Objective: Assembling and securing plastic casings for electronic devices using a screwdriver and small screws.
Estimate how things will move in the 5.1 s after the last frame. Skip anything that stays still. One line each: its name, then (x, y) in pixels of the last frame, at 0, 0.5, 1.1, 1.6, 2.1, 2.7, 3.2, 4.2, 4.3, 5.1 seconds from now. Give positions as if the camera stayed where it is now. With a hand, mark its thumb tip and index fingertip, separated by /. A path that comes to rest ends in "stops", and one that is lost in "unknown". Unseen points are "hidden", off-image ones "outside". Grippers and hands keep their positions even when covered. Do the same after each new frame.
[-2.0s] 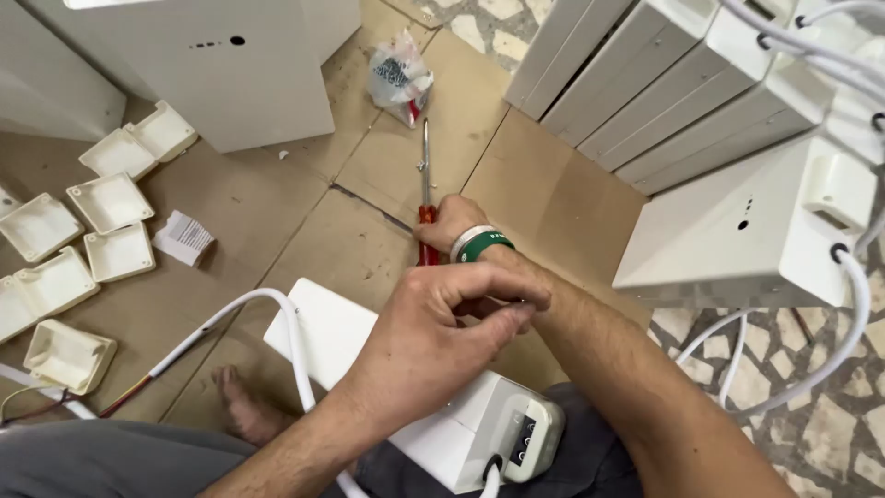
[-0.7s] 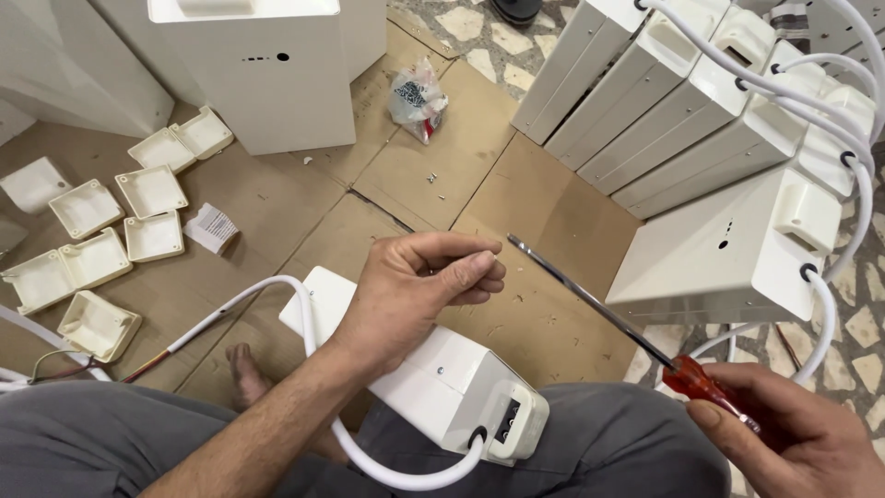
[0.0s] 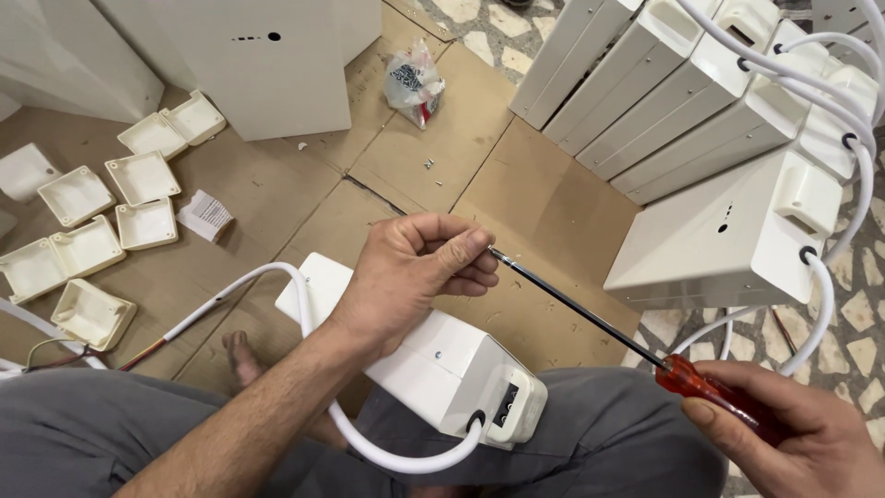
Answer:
red-handled screwdriver: (668, 369) (652, 394) (779, 446) outside (735, 486) (714, 475) (704, 470) (710, 449) (708, 447) (728, 451)
white device casing with cable: (412, 353) (412, 353) (420, 338) (426, 338) (427, 344) (419, 342) (424, 346) (423, 354) (418, 352) (404, 340)
small metal screw: (489, 249) (498, 256) (588, 268) (542, 378) (528, 391) hidden hidden (532, 366) stops
left hand: (475, 235)/(488, 246) (487, 238)/(492, 248) (515, 404)/(578, 313) (493, 410)/(555, 311) (492, 417)/(562, 313) (481, 424)/(573, 315) (495, 410)/(573, 327) (513, 331)/(490, 287) (525, 411)/(517, 351) (492, 416)/(515, 379)
right hand: (701, 409)/(697, 376) (665, 418)/(681, 381) (821, 466)/(797, 458) outside outside/(768, 484) (741, 491)/(744, 483) (748, 495)/(736, 481) (742, 459)/(733, 457) (748, 459)/(732, 453) (751, 495)/(739, 438)

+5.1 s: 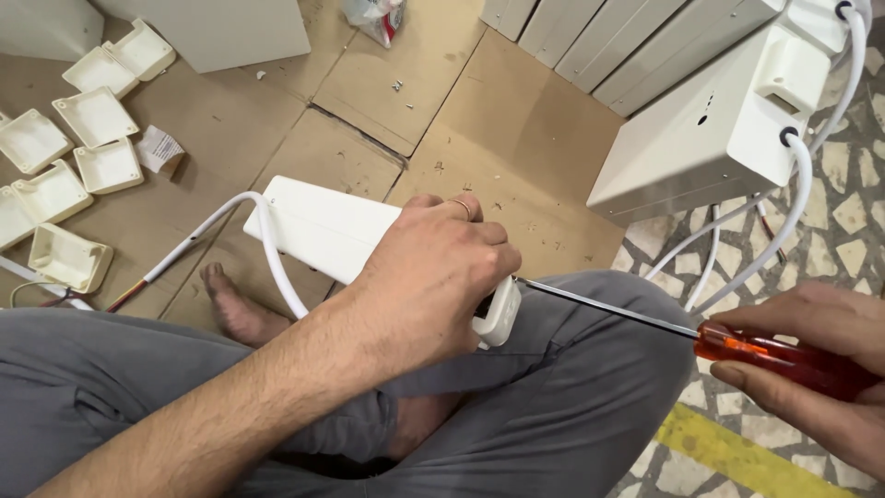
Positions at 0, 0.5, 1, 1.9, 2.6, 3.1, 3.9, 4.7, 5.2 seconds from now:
red-handled screwdriver: (704, 338) (699, 322) (698, 324) (687, 337) (688, 346) (692, 342) (687, 352) (686, 348) (685, 331)
white device casing with cable: (371, 256) (370, 257) (364, 257) (352, 262) (353, 263) (365, 260) (362, 259) (359, 243) (376, 252)
cream plastic terminal cover: (501, 313) (498, 315) (496, 319) (483, 314) (480, 315) (485, 312) (484, 313) (483, 292) (476, 287)
small metal screw: (517, 278) hidden hidden (501, 286) (502, 289) (504, 283) (505, 285) (506, 282) hidden
left hand: (466, 322)/(486, 283) (476, 319)/(498, 262) (460, 317)/(505, 250) (467, 242)/(478, 204) (470, 245)/(478, 213) (470, 240)/(482, 202) (462, 238)/(479, 202) (458, 227)/(466, 184) (402, 104)/(405, 93)
right hand: (725, 375)/(716, 325) (713, 340)/(710, 310) (714, 346)/(715, 316) (701, 366)/(709, 324) (710, 388)/(717, 346) (717, 368)/(714, 348) (691, 370)/(683, 331) (687, 371)/(694, 333) unknown

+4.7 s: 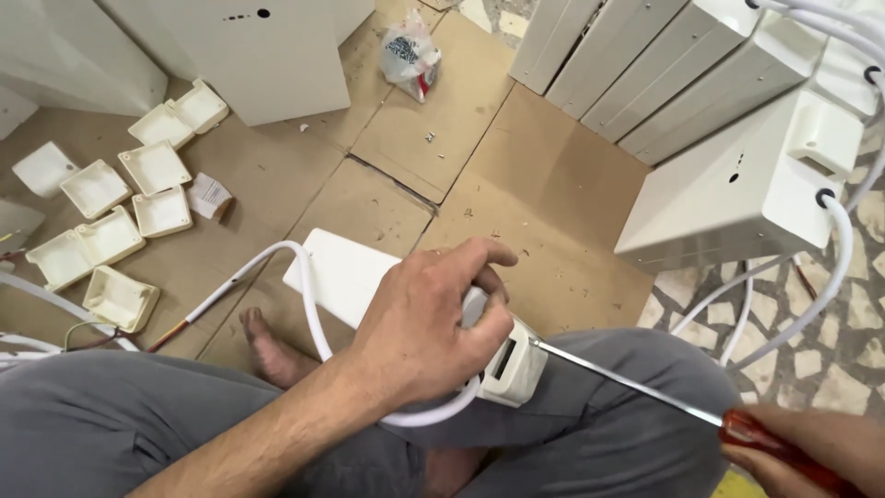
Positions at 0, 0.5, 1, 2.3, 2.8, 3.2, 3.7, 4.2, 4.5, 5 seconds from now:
red-handled screwdriver: (729, 425) (726, 403) (723, 386) (687, 348) (660, 359) (757, 360) (825, 442) (777, 429) (775, 403) (745, 363)
white device casing with cable: (394, 311) (409, 317) (409, 317) (409, 317) (409, 317) (405, 304) (402, 281) (398, 286) (396, 290) (399, 301)
cream plastic terminal cover: (517, 367) (509, 359) (509, 359) (509, 359) (509, 359) (516, 357) (525, 355) (522, 339) (522, 342) (513, 353)
small metal screw: (441, 156) hidden hidden (512, 221) (511, 216) (605, 183) (586, 314) (540, 347) (544, 345) (540, 352)
left hand: (498, 309)/(505, 263) (435, 164)/(437, 153) (440, 157)/(439, 154) (498, 203)/(504, 222) (503, 199)/(508, 210) (505, 430)/(547, 340) (494, 369)/(529, 305) (491, 362)/(518, 286) (495, 368)/(518, 289) (509, 331)/(533, 272)

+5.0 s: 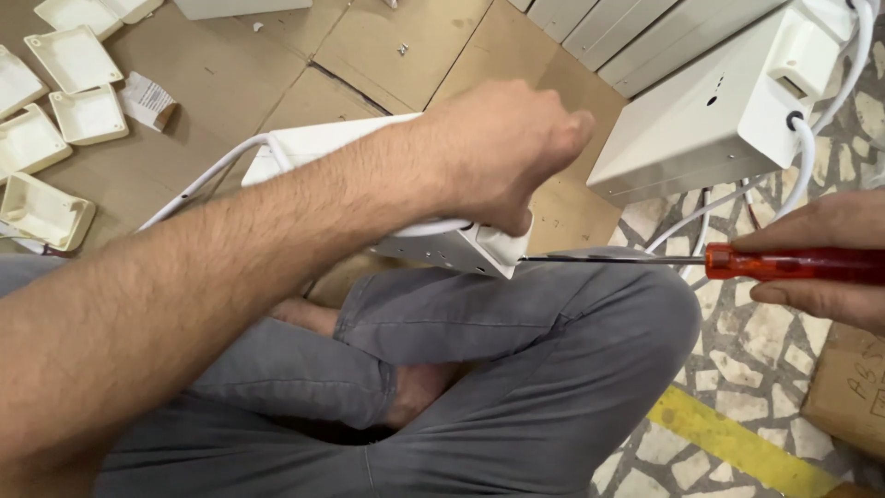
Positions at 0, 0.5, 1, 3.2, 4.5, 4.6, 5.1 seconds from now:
red-handled screwdriver: (712, 260) (720, 256) (717, 215) hidden (728, 145) (730, 148) (691, 315)
white device casing with cable: (387, 194) (379, 207) (388, 185) (391, 166) (414, 168) (417, 170) (348, 197)
cream plastic terminal cover: (507, 243) (517, 230) (527, 216) (502, 159) (520, 160) (523, 162) (495, 257)
small metal screw: (521, 259) (527, 244) (534, 230) hidden (548, 185) (551, 186) (511, 281)
left hand: (509, 214)/(539, 150) (503, 254)/(510, 226) (497, 230)/(510, 177) (481, 156)/(497, 98) (463, 151)/(472, 105) (465, 153)/(479, 104) (441, 260)/(473, 221)
right hand: (759, 289)/(743, 239) (761, 280)/(755, 237) (756, 238)/(753, 195) unknown

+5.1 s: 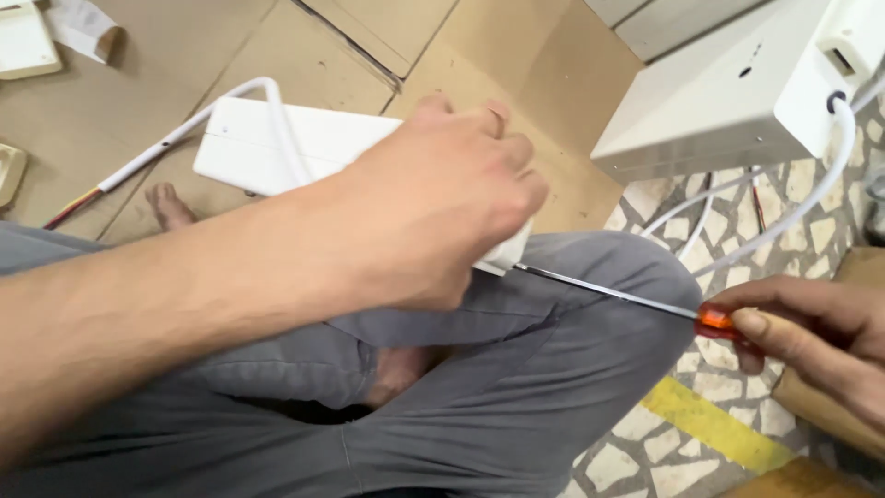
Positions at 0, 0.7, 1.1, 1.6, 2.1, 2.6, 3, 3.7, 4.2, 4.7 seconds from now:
red-handled screwdriver: (702, 318) (705, 345) (709, 337) (680, 344) (666, 331) (671, 345) (674, 324) (679, 329) (671, 336) (688, 324)
white device casing with cable: (353, 169) (379, 174) (438, 167) (478, 181) (479, 185) (476, 180) (464, 175) stops
cream plastic terminal cover: (509, 249) (525, 240) (563, 227) (577, 231) (572, 232) (575, 231) (565, 224) stops
small metal screw: (517, 266) (531, 277) (539, 267) (538, 268) (526, 266) (528, 269) (533, 260) (532, 264) (525, 262) (536, 261)
left hand: (452, 250)/(490, 210) (501, 219)/(500, 164) (519, 211)/(530, 157) (515, 211)/(530, 159) (501, 219)/(525, 162) (504, 215)/(529, 159) (496, 208)/(520, 155) (504, 214)/(524, 159) (507, 218)/(528, 159) (502, 211)/(523, 153)
right hand: (754, 322)/(727, 311) (724, 383)/(726, 351) (722, 364)/(720, 352) (685, 371)/(697, 380) (687, 344)/(683, 350) (674, 376)/(673, 351) (685, 381)/(670, 314) (693, 354)/(694, 351) (687, 369)/(690, 340) (697, 354)/(705, 316)

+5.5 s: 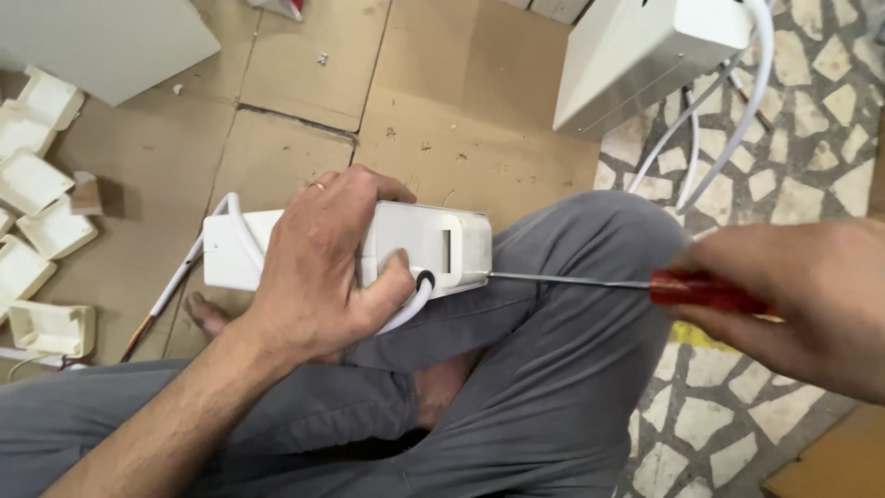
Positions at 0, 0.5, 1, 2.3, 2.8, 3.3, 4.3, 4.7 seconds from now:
red-handled screwdriver: (657, 285) (655, 266) (650, 288) (643, 302) (654, 291) (662, 283) (681, 233) (655, 227)
white device casing with cable: (346, 249) (341, 248) (341, 250) (327, 248) (331, 247) (329, 246) (315, 255) (312, 253)
cream plastic terminal cover: (466, 249) (463, 245) (465, 247) (452, 250) (456, 250) (456, 248) (445, 259) (444, 256)
left hand: (398, 262)/(396, 207) (398, 259)/(395, 204) (399, 255)/(393, 201) (389, 255)/(386, 203) (387, 257)/(383, 202) (390, 257)/(385, 203) (381, 269)/(377, 212) (383, 263)/(377, 208)
right hand: (671, 330)/(675, 287) (665, 301)/(666, 267) (664, 320)/(675, 293) (664, 336)/(672, 312) (668, 319)/(676, 287) (666, 315)/(667, 270) (686, 270)/(671, 225) (674, 253)/(677, 212)

